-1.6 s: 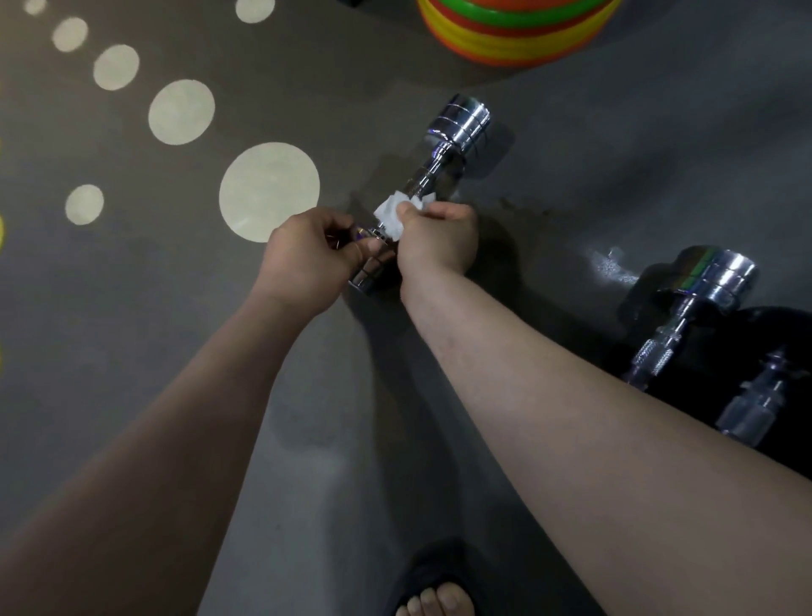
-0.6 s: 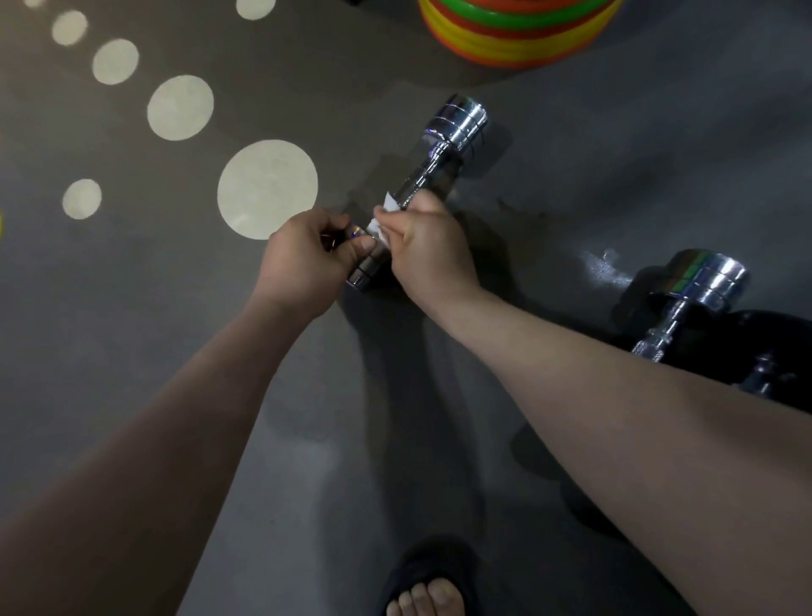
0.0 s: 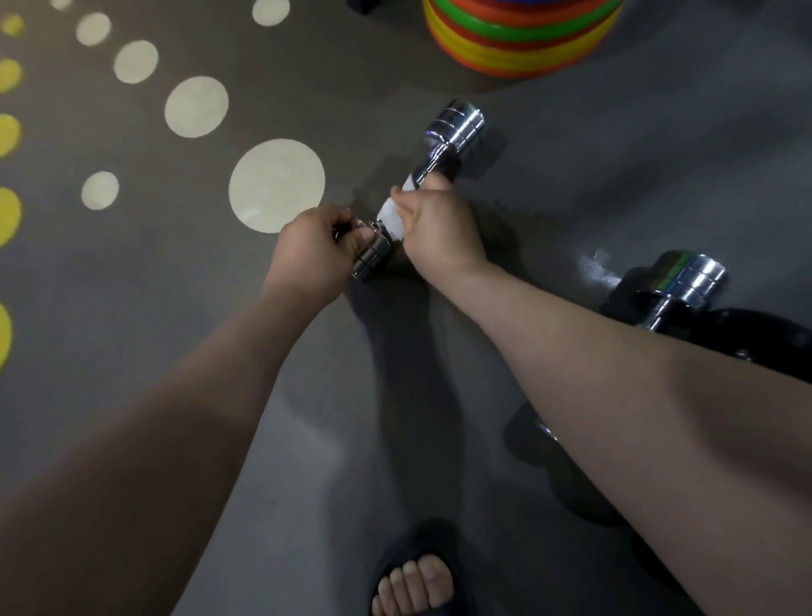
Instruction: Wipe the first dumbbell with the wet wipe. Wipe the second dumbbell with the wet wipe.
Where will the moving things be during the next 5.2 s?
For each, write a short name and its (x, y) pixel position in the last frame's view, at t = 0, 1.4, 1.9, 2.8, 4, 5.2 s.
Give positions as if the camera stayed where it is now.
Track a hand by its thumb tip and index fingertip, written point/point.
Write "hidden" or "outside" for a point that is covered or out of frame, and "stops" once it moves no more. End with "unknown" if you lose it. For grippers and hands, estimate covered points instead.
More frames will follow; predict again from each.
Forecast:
white wet wipe: (395, 212) (724, 466) (719, 431) (663, 329) (619, 356) (626, 351)
chrome dumbbell: (650, 323) (650, 323) (650, 323) (626, 355) stops
left hand: (362, 227)/(356, 228) (766, 463)/(747, 457) (610, 397)/(597, 404) (602, 450)/(575, 394) (603, 457)/(562, 389) (602, 452)/(558, 382)
right hand: (401, 206)/(399, 202) (732, 443)/(731, 420) (715, 409)/(758, 430) (674, 334)/(657, 316) (636, 364)/(621, 357) (634, 376)/(624, 360)

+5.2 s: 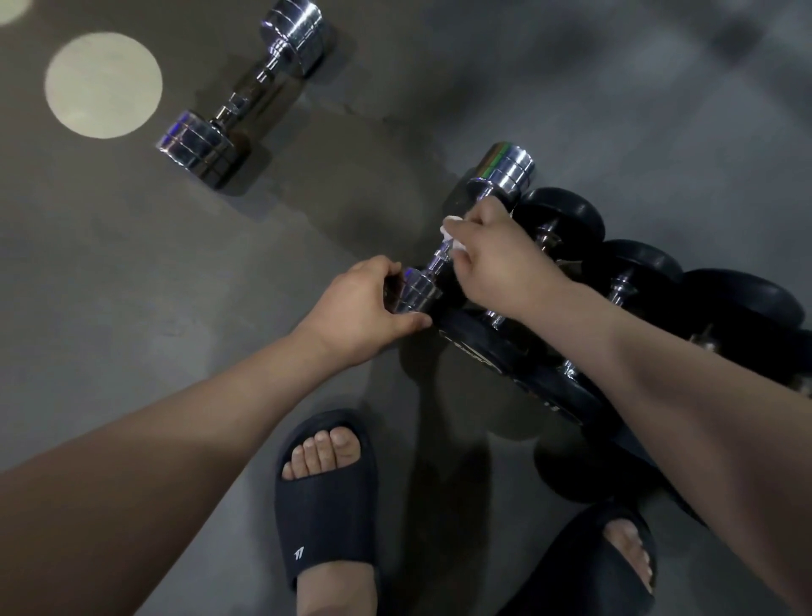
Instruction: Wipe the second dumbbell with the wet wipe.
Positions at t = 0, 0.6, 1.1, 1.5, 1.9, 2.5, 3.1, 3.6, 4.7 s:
white wet wipe: (452, 232) (464, 221) (446, 245) (443, 251) (461, 231) (443, 238) (448, 229) (433, 250) (468, 205)
left hand: (429, 319)/(399, 268) (428, 320)/(399, 272) (427, 320)/(400, 271) (429, 320)/(400, 275) (426, 317)/(400, 274) (417, 314)/(393, 272) (416, 301)/(395, 271) (401, 296)/(389, 271) (401, 294)/(390, 266)
right hand: (457, 253)/(453, 243) (468, 215)/(467, 214) (453, 258)/(448, 265) (453, 268)/(444, 275) (481, 240)/(475, 249) (455, 248)/(450, 253) (460, 232)/(455, 243) (442, 253)/(438, 263) (470, 204)/(465, 190)

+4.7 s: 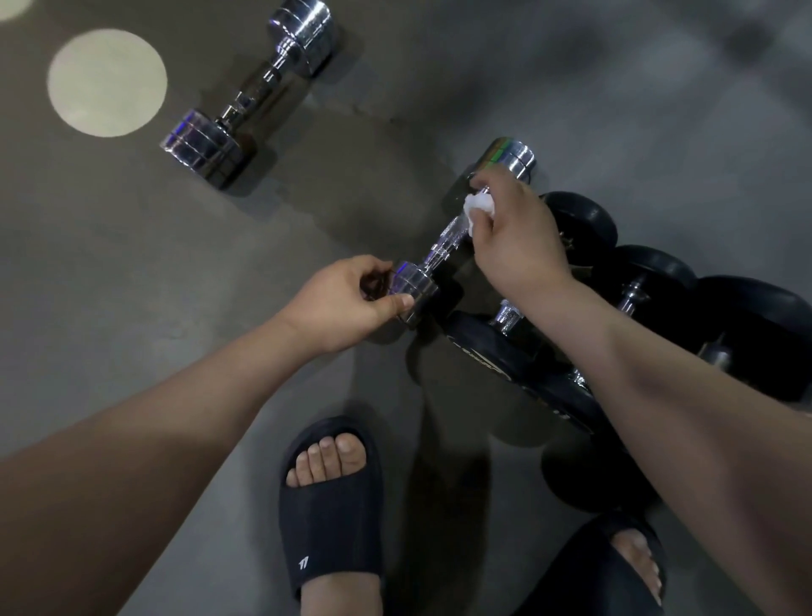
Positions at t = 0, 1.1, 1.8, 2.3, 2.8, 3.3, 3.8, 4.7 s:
white wet wipe: (478, 208) (469, 212) (457, 221) (434, 251) (461, 212) (439, 223) (443, 203) (427, 223)
chrome dumbbell: (457, 230) (457, 229) (456, 231) (457, 232) (455, 229) (446, 222) (441, 217) (436, 216)
left hand: (409, 298)/(397, 270) (406, 294)/(397, 271) (413, 298)/(399, 276) (411, 301)/(399, 281) (407, 297)/(395, 275) (385, 283)/(374, 250) (386, 274)/(391, 250) (394, 283)/(385, 251)
right hand: (480, 208)/(475, 193) (476, 210)/(471, 222) (469, 223)/(462, 230) (452, 254)/(444, 260) (472, 218)/(464, 226) (454, 225)/(448, 231) (455, 209)/(448, 215) (432, 226)/(430, 234)

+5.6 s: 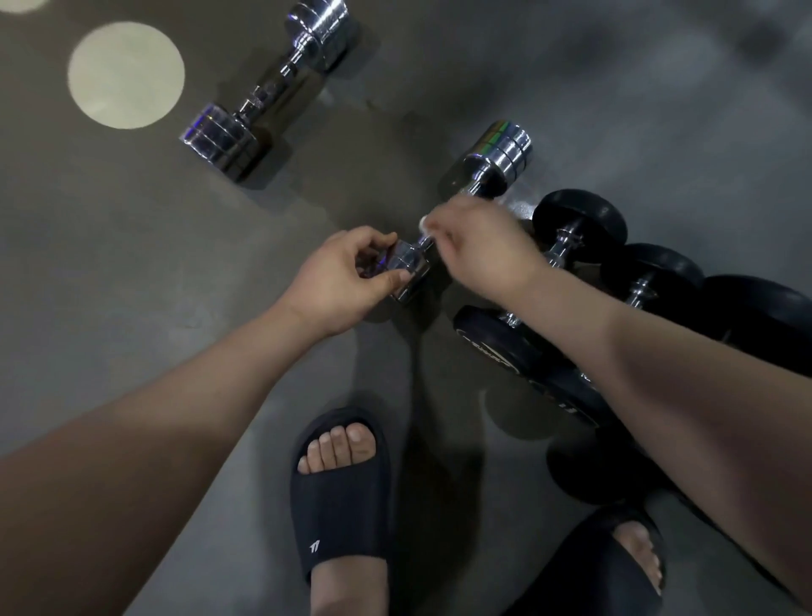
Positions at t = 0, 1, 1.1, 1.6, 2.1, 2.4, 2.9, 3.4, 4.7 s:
white wet wipe: (425, 226) (469, 184) (467, 185) (466, 187) (438, 201) (451, 187) (430, 209) (423, 215) (455, 189)
left hand: (407, 277)/(397, 248) (389, 263)/(387, 237) (388, 261)/(386, 237) (385, 259)/(385, 235) (381, 255)/(378, 233) (387, 263)/(384, 240) (385, 262)/(384, 239) (384, 260)/(383, 239) (379, 256)/(380, 238)
right hand: (436, 233)/(428, 234) (467, 198)/(462, 183) (473, 195)/(465, 182) (470, 191)/(465, 187) (440, 200)/(434, 208) (458, 182)/(455, 196) (433, 214)/(430, 217) (427, 219)/(422, 223) (461, 194)/(453, 179)

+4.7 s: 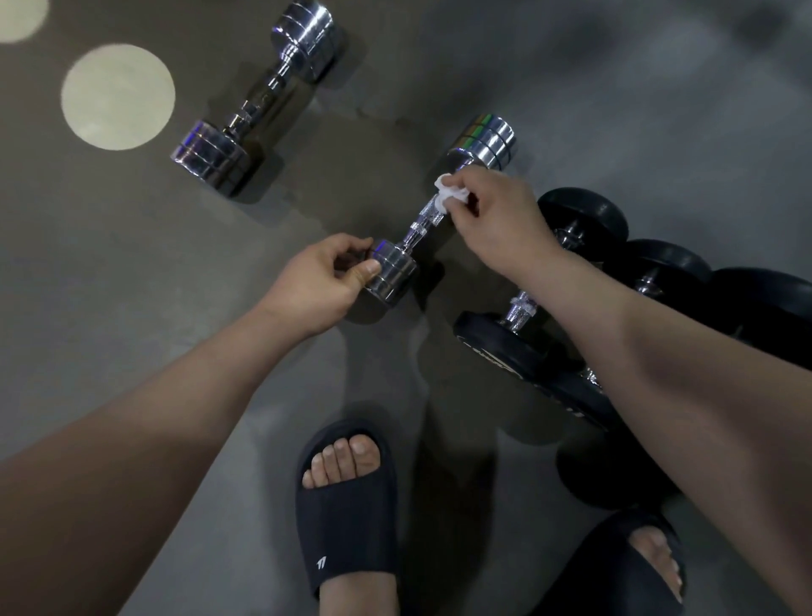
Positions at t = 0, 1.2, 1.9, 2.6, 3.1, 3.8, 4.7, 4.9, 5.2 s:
white wet wipe: (448, 193) (440, 188) (424, 191) (435, 175) (402, 214) (393, 211) (420, 160) (370, 210) (384, 189)
chrome dumbbell: (435, 208) (431, 206) (420, 198) (420, 197) (418, 195) (413, 191) (405, 186) (399, 183) (397, 181)
left hand: (374, 265)/(375, 246) (365, 260)/(369, 244) (347, 246)/(362, 230) (385, 267)/(365, 237) (385, 267)/(363, 235) (372, 252)/(355, 226) (348, 237)/(346, 220) (336, 230)/(341, 209) (335, 227)/(343, 211)
right hand: (455, 198)/(446, 182) (444, 191)/(432, 191) (432, 197)/(421, 196) (444, 179)/(433, 173) (408, 222)/(399, 222) (400, 219)/(392, 222) (427, 164)/(414, 164) (385, 223)/(374, 225) (394, 200)/(383, 201)

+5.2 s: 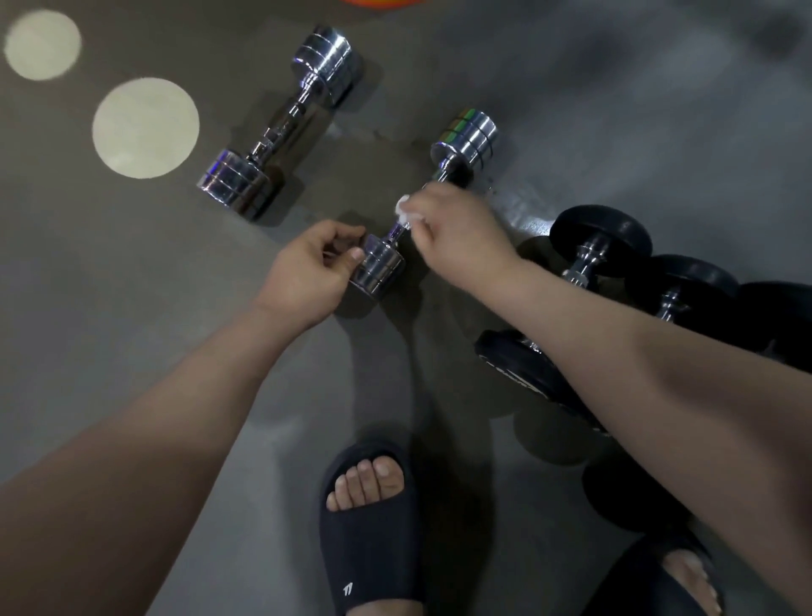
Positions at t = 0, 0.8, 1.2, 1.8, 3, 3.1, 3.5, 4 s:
white wet wipe: (405, 211) (411, 209) (421, 175) (382, 206) (398, 173) (374, 201) (375, 187) (386, 160)
chrome dumbbell: (417, 203) (419, 201) (410, 197) (403, 191) (396, 185) (395, 183) (387, 179) (380, 174)
left hand: (357, 249)/(364, 234) (384, 265)/(360, 241) (361, 247)/(349, 229) (341, 234)/(340, 231) (363, 240)/(344, 214) (364, 243)/(343, 213) (343, 232)/(337, 219) (324, 221)/(324, 216)
right hand: (415, 222)/(404, 222) (427, 220)/(413, 216) (429, 182)/(418, 185) (403, 215)/(388, 212) (408, 186)/(400, 185) (389, 215)/(377, 214) (389, 193)/(374, 189) (397, 171)/(388, 169)

